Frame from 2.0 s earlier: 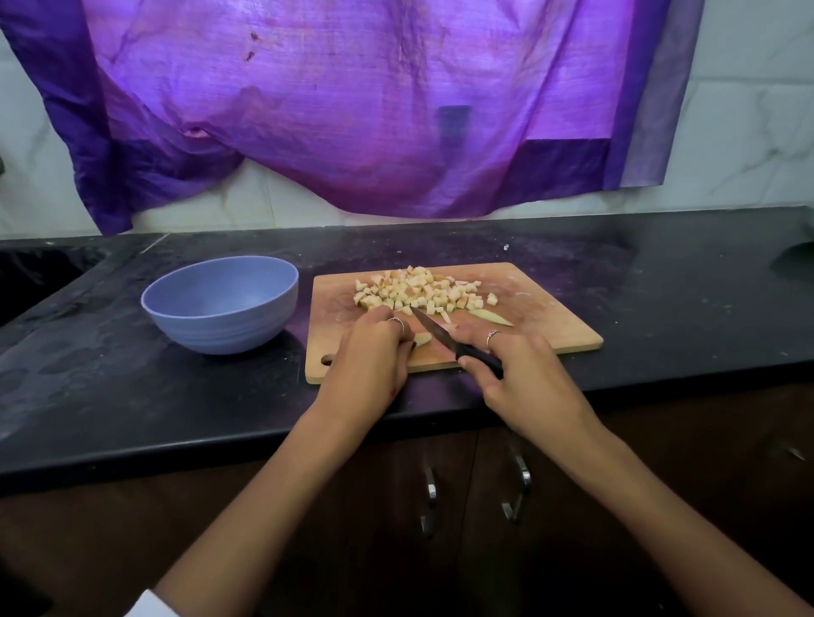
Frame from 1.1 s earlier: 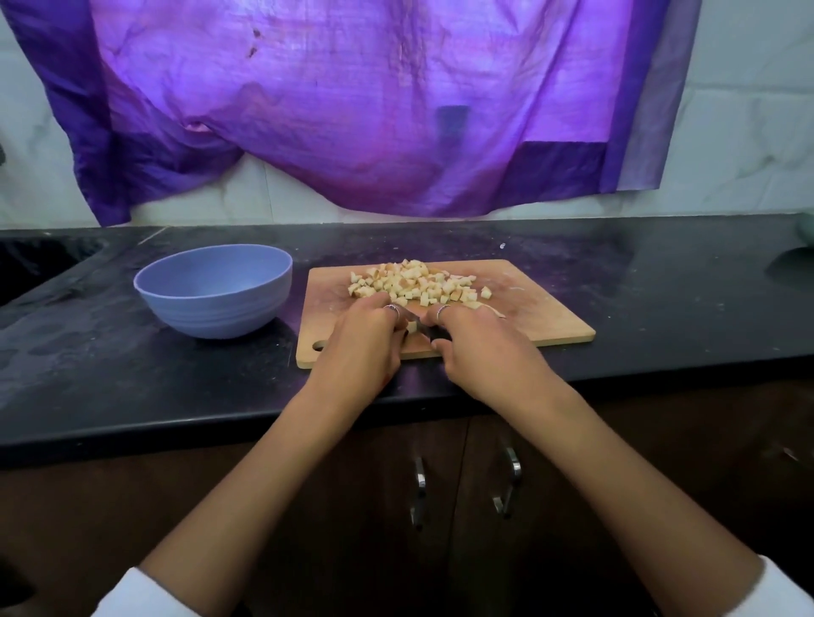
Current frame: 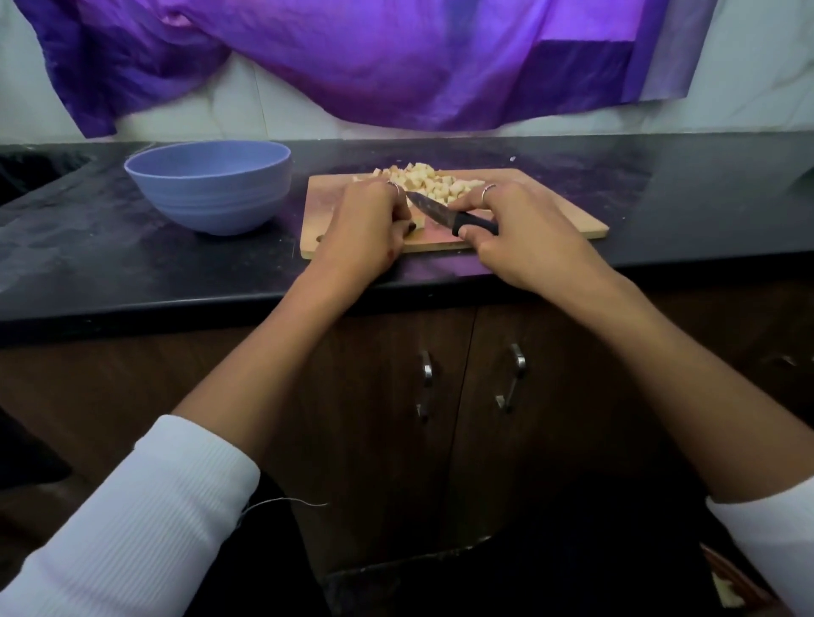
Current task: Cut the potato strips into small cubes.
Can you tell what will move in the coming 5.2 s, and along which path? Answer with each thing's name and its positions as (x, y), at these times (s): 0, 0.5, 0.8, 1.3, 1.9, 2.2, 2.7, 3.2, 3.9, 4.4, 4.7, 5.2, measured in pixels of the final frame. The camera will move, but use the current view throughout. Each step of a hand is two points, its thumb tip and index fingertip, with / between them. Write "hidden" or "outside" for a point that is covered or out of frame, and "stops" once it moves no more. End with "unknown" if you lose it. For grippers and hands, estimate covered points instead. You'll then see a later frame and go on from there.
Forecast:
small black-handled knife: (453, 219) (442, 218) (439, 226) (450, 224) (445, 219) (440, 217) (464, 207) (448, 215) (431, 216) (435, 222) (460, 217) (463, 214)
right hand: (460, 222)/(448, 190) (444, 220)/(431, 201) (446, 232)/(429, 210) (455, 231)/(441, 199) (449, 222)/(434, 196) (443, 225)/(427, 204) (469, 217)/(455, 191) (455, 219)/(441, 195) (433, 221)/(421, 203) (437, 227)/(424, 211) (458, 224)/(447, 208) (466, 215)/(454, 191)

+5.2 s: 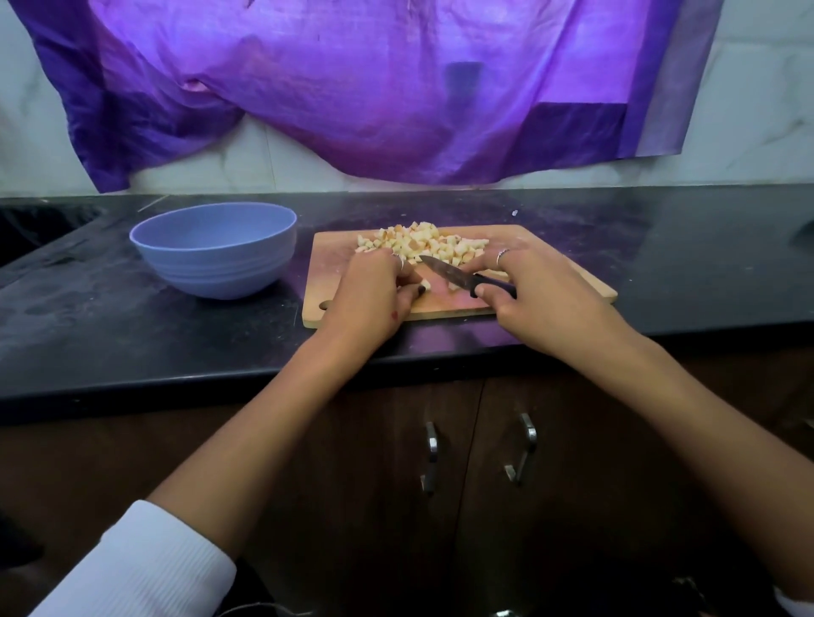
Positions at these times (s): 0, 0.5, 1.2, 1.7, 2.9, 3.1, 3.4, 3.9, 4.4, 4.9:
small black-handled knife: (469, 281) (461, 287) (443, 291) (453, 283) (430, 290) (434, 285) (441, 292) (428, 290) (443, 287) (486, 287)
left hand: (419, 279)/(418, 275) (420, 278)/(413, 274) (414, 280)/(417, 281) (415, 281)/(416, 283) (408, 283)/(416, 280) (409, 283)/(414, 278) (408, 282)/(409, 279) (406, 275)/(412, 276) (401, 271)/(401, 278) (368, 228)/(397, 221)
right hand: (472, 283)/(460, 258) (468, 289)/(455, 263) (450, 305)/(437, 279) (458, 290)/(437, 260) (433, 292)/(421, 271) (446, 296)/(433, 268) (446, 293)/(432, 267) (429, 290)/(419, 277) (455, 300)/(422, 263) (495, 287)/(477, 280)

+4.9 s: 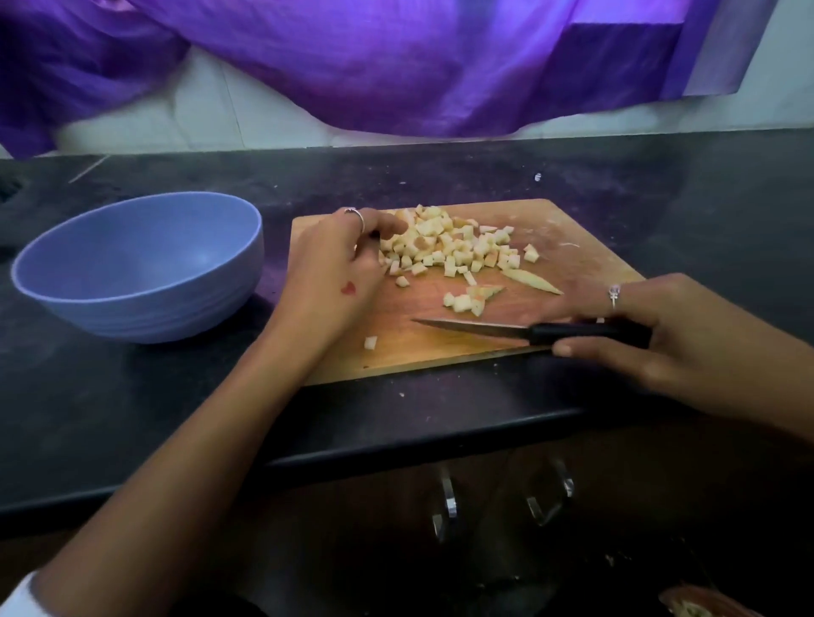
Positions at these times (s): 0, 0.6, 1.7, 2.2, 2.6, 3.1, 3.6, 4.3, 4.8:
small black-handled knife: (530, 333) (482, 344) (530, 278) (594, 210) (592, 229) (570, 237) (510, 299) (487, 320) (454, 310)
potato strip: (530, 280) (530, 280) hidden (558, 286) (560, 282) (495, 291) (421, 301) stops
left hand: (362, 230)/(400, 216) (366, 202)/(373, 156) (362, 222)/(384, 193) (519, 285)/(537, 290) (526, 272)/(539, 280) (445, 266)/(447, 268) (401, 287)/(397, 279) (410, 291)/(403, 298) (412, 295)/(404, 310)
right hand: (545, 338)/(516, 320) (506, 351)/(466, 315) (551, 288)/(520, 267) (611, 225)/(591, 195) (611, 246)/(592, 213) (584, 242)/(563, 232) (516, 312)/(495, 280) (500, 321)/(464, 284) (477, 317)/(436, 278)

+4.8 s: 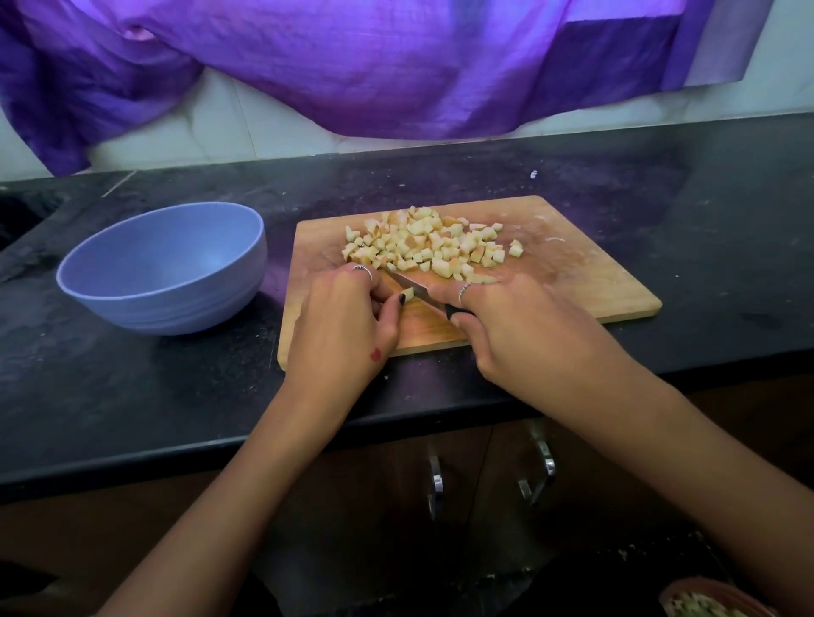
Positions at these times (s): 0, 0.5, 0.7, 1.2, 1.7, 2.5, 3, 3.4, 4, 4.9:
small black-handled knife: (435, 302) (455, 315) (454, 314) (418, 305) (454, 307) (428, 316) (427, 328) (413, 323) (498, 286) (500, 289)
potato strip: (407, 294) (402, 297) (401, 299) (398, 297) (397, 300) (395, 301) (387, 307) hidden hidden hidden
left hand: (399, 290)/(393, 303) (392, 294)/(388, 304) (393, 293)/(389, 303) (392, 292)/(395, 302) (389, 297)/(389, 306) (385, 298)/(390, 306) (378, 300)/(381, 300) (378, 303)/(381, 307) (362, 274)/(371, 266) (346, 283)/(363, 202)
right hand: (454, 307)/(419, 273) (465, 313)/(432, 275) (461, 312)/(428, 278) (434, 307)/(400, 274) (457, 305)/(428, 263) (446, 323)/(409, 277) (427, 321)/(405, 289) (419, 336)/(394, 292) (505, 302)/(510, 307) (512, 287)/(503, 267)

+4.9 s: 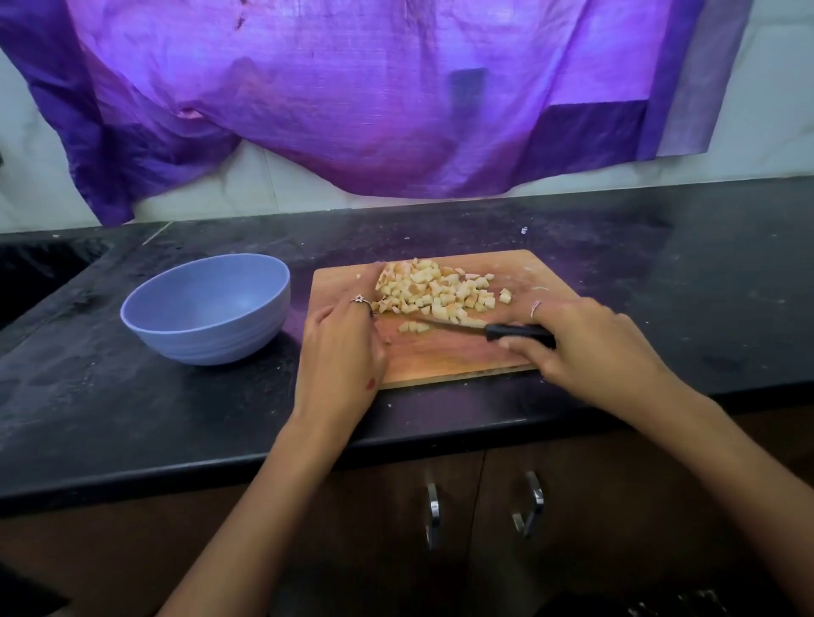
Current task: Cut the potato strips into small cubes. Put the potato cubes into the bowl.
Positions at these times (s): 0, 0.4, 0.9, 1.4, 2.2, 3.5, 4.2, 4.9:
small black-handled knife: (487, 331) (635, 277) (615, 296) (607, 307) hidden (590, 286) stops
blue plastic bowl: (207, 308) (207, 308) (207, 308) (207, 308) (207, 308) (207, 308) (207, 308) (241, 304)
bunch of potato cubes: (435, 290) (435, 290) (435, 290) (435, 290) (435, 290) (435, 290) (419, 280) (418, 280)
left hand: (357, 324)/(374, 258) (373, 326)/(390, 271) (369, 313)/(370, 286) (377, 301)/(377, 296) (407, 295)/(393, 306) (389, 287)/(367, 262) (306, 241)/(313, 233) (162, 282)/(179, 289)
right hand: (497, 330)/(491, 313) (649, 300)/(642, 262) (634, 314)/(633, 292) (627, 313)/(621, 298) (609, 313)/(566, 296) (384, 240)/(390, 248) (378, 286)/(384, 289) (391, 252)/(398, 264)

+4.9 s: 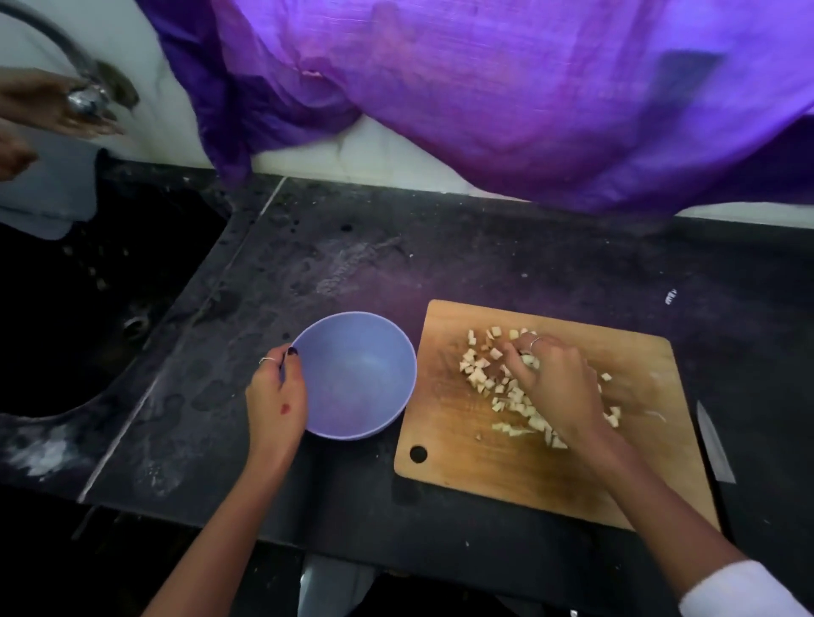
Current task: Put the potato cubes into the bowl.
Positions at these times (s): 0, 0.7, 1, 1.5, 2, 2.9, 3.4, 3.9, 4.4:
blue plastic bowl: (351, 375) (388, 353) (388, 351) (383, 354) (373, 352) (375, 348) stops
bunch of potato cubes: (524, 378) (431, 326) (375, 354) (369, 357) stops
bunch of potato cubes: hidden (542, 363) (542, 363) (542, 363) (542, 363) (522, 381) (511, 328) (388, 328) (380, 354)
left hand: (288, 354)/(300, 347) (331, 314)/(352, 315) (332, 313)/(352, 315) (329, 315)/(350, 319) (324, 314)/(343, 317) (327, 309)/(348, 317) (327, 309)/(348, 316) (327, 310)/(338, 327) (329, 309)/(339, 326)
right hand: (505, 346)/(509, 351) (410, 281)/(406, 298) (380, 309)/(380, 325) (361, 336)/(359, 327) (541, 405)/(588, 358) (509, 364)/(516, 372) (498, 281)/(488, 306) (382, 281)/(371, 300) (361, 341)/(358, 334)

